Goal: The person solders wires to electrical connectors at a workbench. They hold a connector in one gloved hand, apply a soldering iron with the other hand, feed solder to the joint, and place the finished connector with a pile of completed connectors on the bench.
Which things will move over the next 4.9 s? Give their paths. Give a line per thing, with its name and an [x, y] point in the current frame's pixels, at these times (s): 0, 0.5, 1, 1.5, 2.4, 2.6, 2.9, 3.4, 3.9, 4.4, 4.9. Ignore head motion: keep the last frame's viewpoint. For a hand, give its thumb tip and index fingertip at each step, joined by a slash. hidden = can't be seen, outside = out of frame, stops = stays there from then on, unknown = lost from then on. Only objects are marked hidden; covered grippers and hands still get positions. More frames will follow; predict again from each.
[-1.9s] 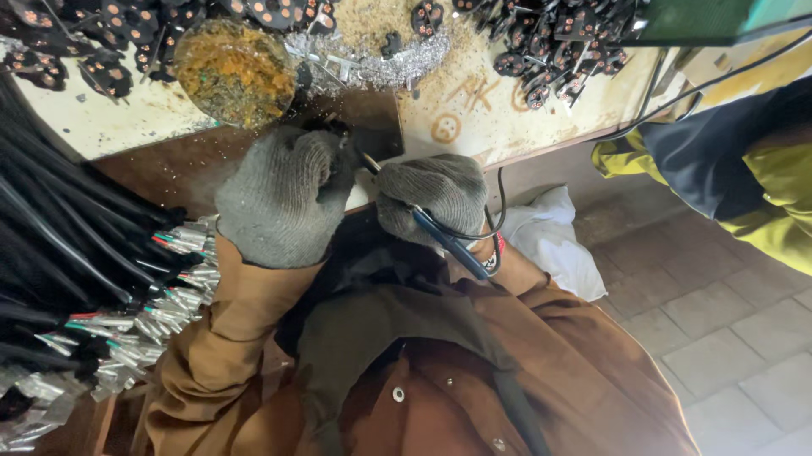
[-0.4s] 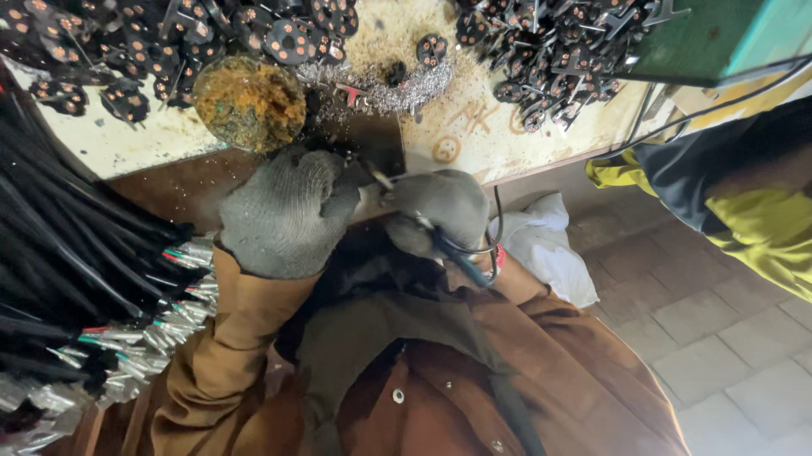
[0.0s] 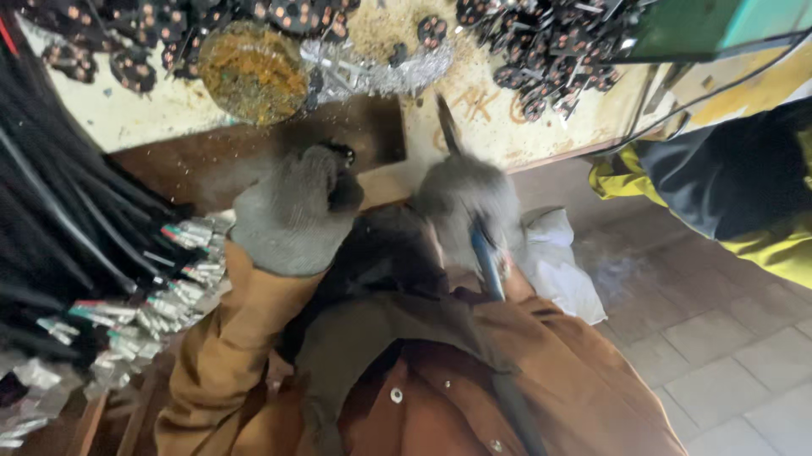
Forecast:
blue-handled soldering iron: [472, 209] [449, 207] [432, 176] [435, 236] [443, 189] [438, 206] [449, 186] [454, 188] [478, 169] [456, 188] [423, 190]
round black connector with copper contacts: [343, 155] [356, 155] [353, 154] [351, 153] [328, 158] [319, 155] [329, 154] [340, 155] [117, 75] [282, 162] [319, 152]
black cable with red and green wires: hidden hidden hidden hidden [349, 197] [341, 192] [351, 193] [357, 191] [170, 136] [284, 215] hidden
left hand: [344, 180]/[336, 176] [359, 182]/[347, 182] [357, 186]/[360, 182] [355, 168]/[342, 165] [348, 218]/[354, 203] [335, 196]/[333, 187] [342, 199]/[344, 190] [350, 190]/[346, 184] [196, 153]/[201, 147] [300, 201]/[296, 187] [340, 186]/[349, 166]
right hand: [419, 186]/[425, 168] [417, 197]/[422, 180] [388, 178]/[415, 159] [372, 212]/[373, 204] [372, 201]/[379, 182] [361, 203]/[372, 189] [380, 189]/[386, 172] [376, 189]/[386, 174] [416, 155]/[432, 122] [400, 167]/[396, 150] [388, 171]/[398, 149]

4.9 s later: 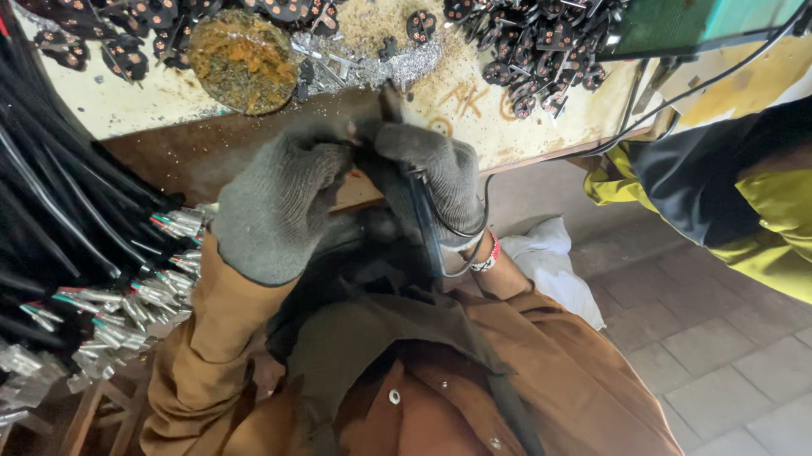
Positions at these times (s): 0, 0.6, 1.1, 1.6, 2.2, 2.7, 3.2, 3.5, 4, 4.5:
blue-handled soldering iron: [416, 187] [411, 179] [428, 225] [416, 226] [425, 224] [416, 221] [414, 221] [467, 212] [477, 116] [423, 171]
round black connector with copper contacts: [311, 145] [348, 137] [345, 145] [347, 147] [346, 149] [345, 147] [349, 153] [348, 150] [313, 148] [314, 144]
round black connector with copper contacts: [420, 25] [420, 25] [420, 25] [420, 25] [420, 25] [420, 25] [420, 25] [420, 25] [427, 30] [374, 127]
left hand: [332, 181]/[341, 161] [345, 171]/[340, 142] [335, 170]/[334, 149] [354, 182]/[349, 151] [348, 174]/[343, 156] [350, 176]/[341, 157] [353, 185]/[343, 160] [347, 176]/[343, 164] [315, 170]/[309, 156] [316, 164]/[306, 155]
right hand: [381, 168]/[391, 145] [353, 173]/[382, 140] [390, 207]/[391, 188] [382, 215]/[387, 194] [392, 215]/[405, 210] [385, 209]/[386, 196] [395, 231]/[395, 212] [424, 183]/[432, 176] [437, 94]/[457, 87] [374, 171]/[415, 145]

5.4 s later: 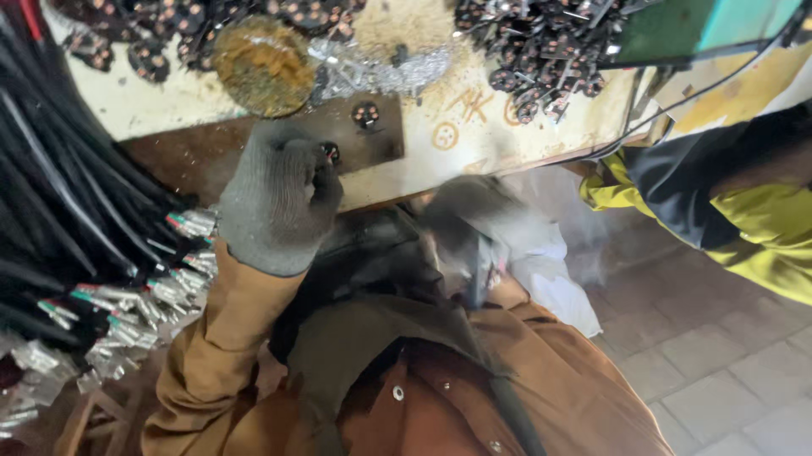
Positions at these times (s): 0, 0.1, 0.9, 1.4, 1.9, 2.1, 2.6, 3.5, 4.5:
blue-handled soldering iron: [482, 247] [470, 192] [415, 182] [479, 162] [472, 153] [470, 151] [425, 209] [433, 192] [439, 215]
black cable with red and green wires: hidden hidden hidden hidden hidden hidden [321, 136] [342, 200] [330, 215]
left hand: [330, 165]/[318, 158] [337, 172]/[331, 162] [367, 199]/[353, 163] [326, 196]/[282, 134] [77, 149]/[0, 121] [93, 171]/[26, 153] [338, 233]/[334, 199] [336, 203]/[333, 187] [331, 206]/[332, 195]
right hand: [394, 210]/[410, 176] [403, 185]/[419, 161] [388, 188]/[401, 155] [434, 134]/[455, 95] [450, 143]/[458, 121] [447, 144]/[447, 125] [461, 188]/[438, 156] [357, 195]/[366, 177] [361, 230]/[366, 202]

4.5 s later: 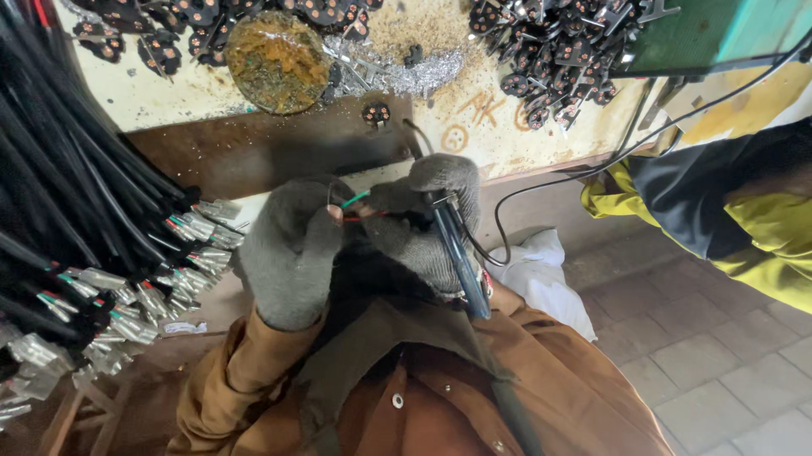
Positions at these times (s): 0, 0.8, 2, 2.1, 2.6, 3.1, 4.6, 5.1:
blue-handled soldering iron: [447, 222] [468, 197] [418, 187] [441, 191] [442, 215] [444, 218] [424, 219] [434, 212]
round black connector with copper contacts: [376, 114] [376, 114] [355, 137] stops
black cable with red and green wires: [337, 218] [368, 215] [331, 168] [334, 167] [339, 162] [341, 163] hidden hidden
left hand: [339, 209]/[341, 198] [369, 218]/[363, 208] [340, 155]/[336, 147] [341, 155]/[339, 145] [346, 162]/[340, 154] [351, 170]/[344, 157] [361, 167]/[347, 168] [364, 165]/[348, 165]
right hand: [368, 234]/[374, 206] [383, 213]/[406, 170] [361, 178]/[404, 142] [385, 219]/[421, 157] [406, 206]/[410, 184] [408, 210]/[415, 184] [391, 217]/[393, 190] [395, 211]/[406, 203]

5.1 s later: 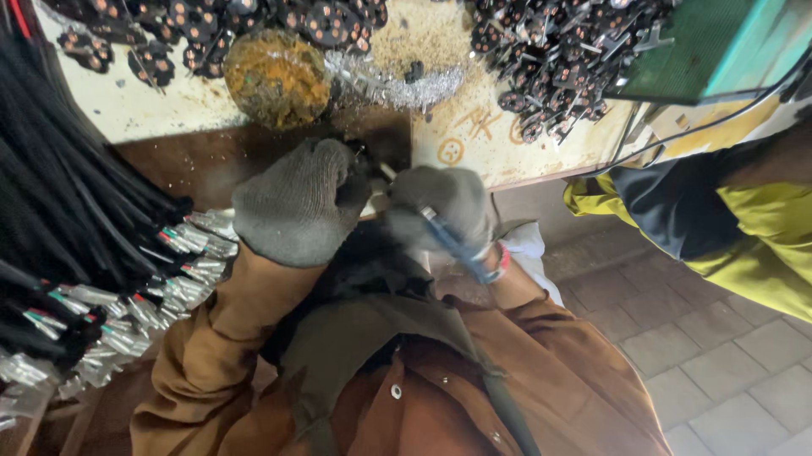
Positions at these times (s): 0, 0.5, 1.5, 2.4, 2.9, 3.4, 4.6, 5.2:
blue-handled soldering iron: [426, 217] [514, 239] [414, 221] [453, 200] [437, 198] [457, 193] [418, 203] [419, 199]
round black connector with copper contacts: [357, 152] [355, 159] [350, 173] [333, 141] [345, 142] [362, 145] [360, 169] [363, 156]
black cable with red and green wires: hidden hidden [334, 195] [332, 188] [348, 188] [367, 189] [354, 200] [365, 188]
left hand: [360, 174]/[344, 174] [352, 172]/[339, 175] [333, 188]/[327, 181] [336, 189]/[330, 184] [346, 204]/[351, 191] [361, 190]/[361, 187] [355, 210]/[353, 194] [364, 196]/[365, 180]
right hand: [388, 215]/[399, 207] [418, 200]/[427, 182] [364, 216]/[383, 188] [392, 180]/[402, 164] [371, 189]/[387, 171] [394, 190]/[409, 176] [381, 197]/[392, 173] [379, 211]/[400, 171]

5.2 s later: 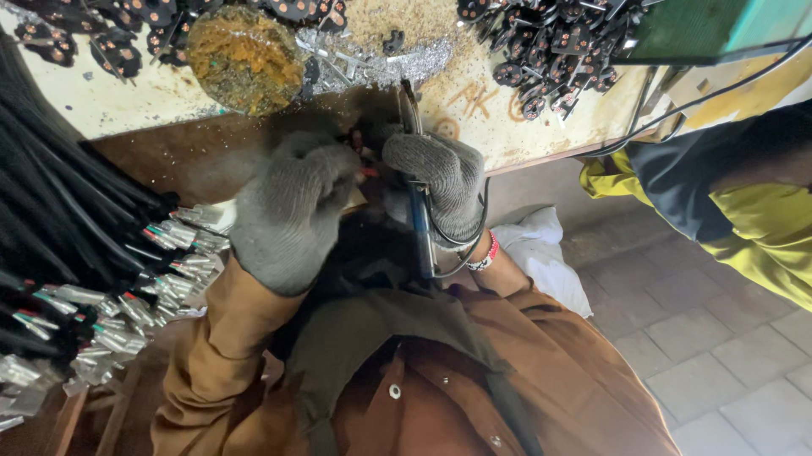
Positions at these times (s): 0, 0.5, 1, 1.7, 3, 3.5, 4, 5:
blue-handled soldering iron: [417, 185] [416, 183] [434, 213] [427, 212] [501, 174] [423, 92] [481, 133] [417, 187]
round black connector with copper contacts: [353, 142] [350, 141] [352, 145] [352, 142] [354, 146] [321, 149] stops
round black connector with copper contacts: hidden hidden hidden hidden hidden hidden [397, 33] [382, 118]
left hand: [356, 184]/[355, 167] [348, 167]/[341, 152] [349, 174]/[341, 159] [346, 167]/[342, 160] [350, 171]/[348, 159] [324, 172]/[317, 156] [321, 168]/[313, 157] [319, 168]/[307, 159]
right hand: [377, 200]/[396, 157] [368, 186]/[385, 149] [395, 211]/[402, 190] [400, 199]/[405, 181] [472, 187]/[467, 179] [399, 28]/outside [432, 73]/[455, 84] [391, 165]/[381, 140]

